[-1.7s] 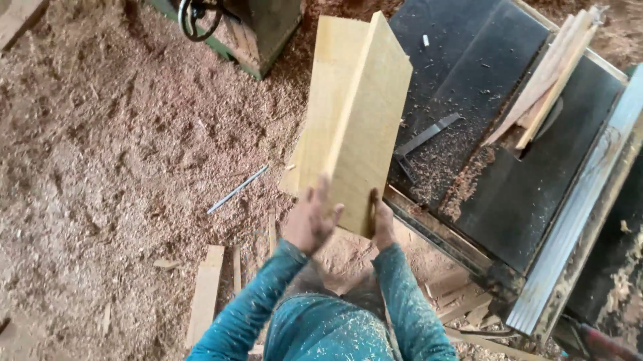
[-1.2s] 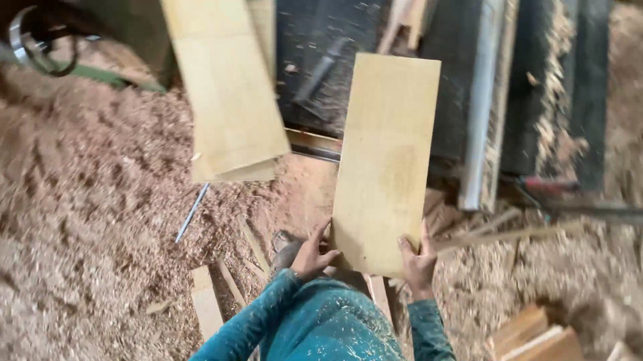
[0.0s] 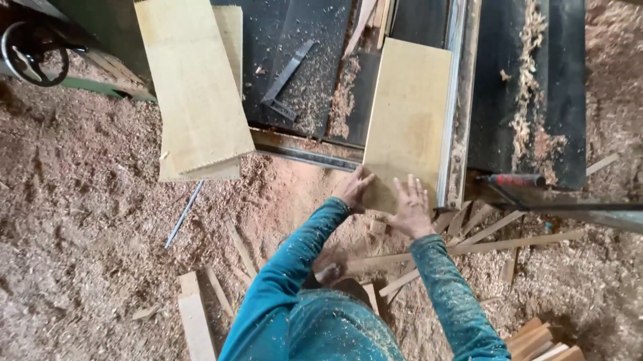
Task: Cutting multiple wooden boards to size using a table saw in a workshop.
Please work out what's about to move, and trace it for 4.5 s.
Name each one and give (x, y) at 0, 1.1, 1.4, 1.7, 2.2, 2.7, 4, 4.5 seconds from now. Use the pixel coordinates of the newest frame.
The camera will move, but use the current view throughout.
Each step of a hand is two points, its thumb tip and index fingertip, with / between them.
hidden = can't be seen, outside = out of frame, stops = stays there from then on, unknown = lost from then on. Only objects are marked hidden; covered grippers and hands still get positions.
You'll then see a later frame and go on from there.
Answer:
pale yellow wooden board: (407, 127) (407, 80) (411, 66) (414, 53) (417, 34) (414, 6) outside hidden
left hand: (362, 210)/(374, 176) (374, 157)/(384, 132) (371, 147)/(375, 110) (242, 91)/(215, 78) (206, 98)/(169, 98) (201, 90)/(163, 95) (203, 69)/(166, 77) (207, 58)/(169, 67)
right hand: (386, 218)/(395, 181) (405, 165)/(408, 129) (402, 158)/(413, 122) (404, 139)/(416, 102) (406, 116)/(421, 81) (411, 76)/(417, 40) (424, 7)/outside outside

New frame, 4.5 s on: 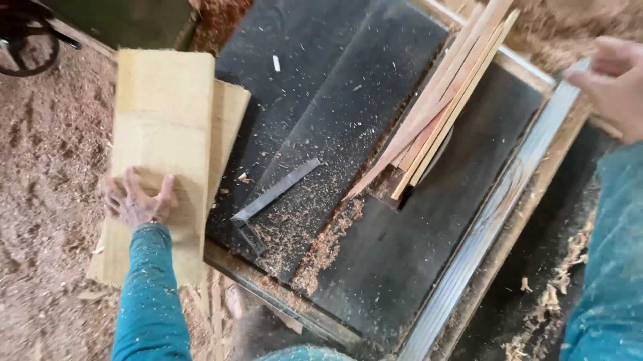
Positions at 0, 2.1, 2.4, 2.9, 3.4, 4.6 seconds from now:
pale yellow wooden board: (161, 160) outside (345, 358) outside (376, 330) (407, 275)
left hand: (166, 179)/(121, 170) outside outside outside outside (328, 328)/(345, 316)
right hand: (558, 78)/(584, 60) outside outside outside outside outside/(377, 328)

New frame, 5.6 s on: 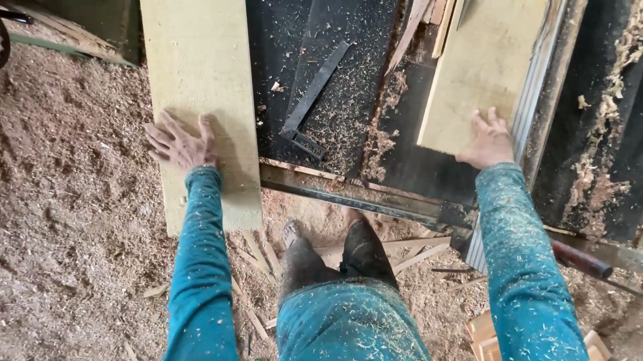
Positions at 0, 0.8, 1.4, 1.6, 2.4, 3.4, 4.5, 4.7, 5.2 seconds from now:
pale yellow wooden board: (484, 65) outside outside outside hidden hidden hidden hidden hidden
pale yellow wooden board: (201, 105) (201, 105) (201, 105) (201, 105) (200, 100) (339, 171) (453, 159) (454, 150) (463, 122)
left hand: (201, 114)/(162, 113) (200, 112)/(160, 109) (207, 94)/(166, 91) (208, 96)/(167, 90) (213, 88)/(174, 81) (290, 309)/(268, 270) (391, 251)/(410, 214) (395, 244)/(413, 208) (403, 209)/(421, 174)
right hand: (449, 159)/(473, 117) (475, 91)/(494, 39) (487, 42)/outside (494, 21)/outside outside (349, 254)/(359, 241) (420, 266)/(435, 228) (423, 258)/(438, 216) (434, 225)/(450, 184)

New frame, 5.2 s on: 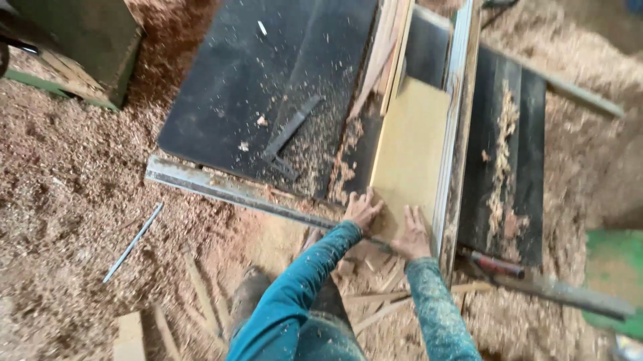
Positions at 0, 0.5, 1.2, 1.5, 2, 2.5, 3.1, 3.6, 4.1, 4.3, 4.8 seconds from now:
pale yellow wooden board: (410, 160) (415, 137) (418, 113) (419, 101) (424, 88) (427, 56) (433, 22) hidden hidden hidden hidden
left hand: (367, 232)/(381, 201) (286, 188)/(289, 172) (193, 137)/(161, 134) (195, 137)/(163, 133) (194, 139)/(163, 135) (194, 132)/(163, 131) (194, 133)/(164, 131) (201, 135)/(171, 132) (236, 138)/(217, 121) (267, 179)/(268, 158) (335, 342)/(346, 328)
right hand: (394, 241)/(404, 205) (394, 218)/(411, 190) (399, 182)/(416, 153) (401, 172)/(418, 144) (410, 150)/(422, 120) (415, 116)/(427, 89) (422, 83)/(433, 61) unknown

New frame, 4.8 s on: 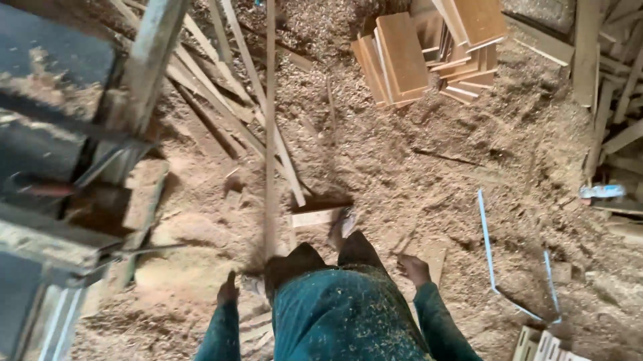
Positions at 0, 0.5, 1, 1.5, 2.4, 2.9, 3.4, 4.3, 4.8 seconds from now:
orange-brown wooden board: (479, 12) (479, 12) (479, 12) (479, 12) (501, 42) (519, 36) (561, 80) (366, 337) outside
stacked pair of light brown boards: (452, 18) (452, 18) (452, 18) (452, 18) (470, 43) (487, 37) (534, 102) outside outside
left hand: (240, 278)/(236, 258) (315, 155)/(311, 161) (432, 14)/(406, 35) (469, 24)/(444, 40) (509, 40)/(487, 55) (521, 44)/(510, 53) (565, 90)/(551, 94) outside outside
right hand: (400, 252)/(403, 254) (453, 170)/(455, 176) (503, 17)/(504, 24) (519, 3)/(520, 10) (534, 55)/(526, 60) (525, 33)/(521, 37) (557, 62)/(554, 69) (357, 284)/(347, 281) outside

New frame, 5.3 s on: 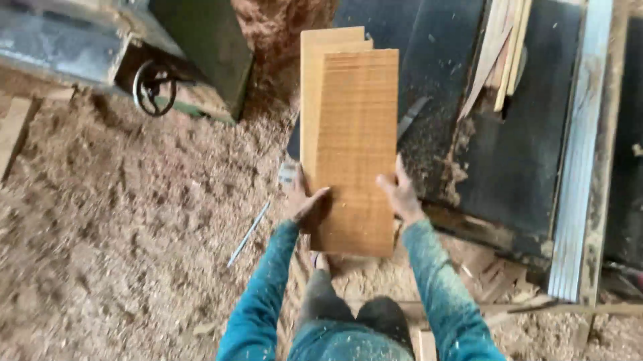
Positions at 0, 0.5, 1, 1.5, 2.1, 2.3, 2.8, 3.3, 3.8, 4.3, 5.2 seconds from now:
orange-brown wooden board: (357, 152) (351, 141) (435, 276) (525, 290) (541, 215) (544, 189) (540, 167) (542, 155) (545, 135) (554, 112) (562, 63)
stacked pair of light brown boards: (314, 125) (346, 125) stops
left hand: (328, 187)/(300, 164) (328, 194)/(316, 181) (421, 298)/(411, 275) (483, 302)/(468, 282) (468, 291)/(489, 251) (471, 270)/(491, 233) (480, 245)/(496, 211) (476, 233)/(495, 214) (482, 214)/(487, 183) (343, 131)/(309, 127) (340, 128)/(305, 124)
right hand: (378, 179)/(392, 162) (369, 225)/(383, 208) outside/(522, 353) outside (536, 309)/(560, 304) (519, 284)/(537, 261) (524, 260)/(529, 222) (529, 249)/(531, 211) (533, 225)/(538, 187) (535, 197)/(546, 162) (549, 141)/(558, 106)

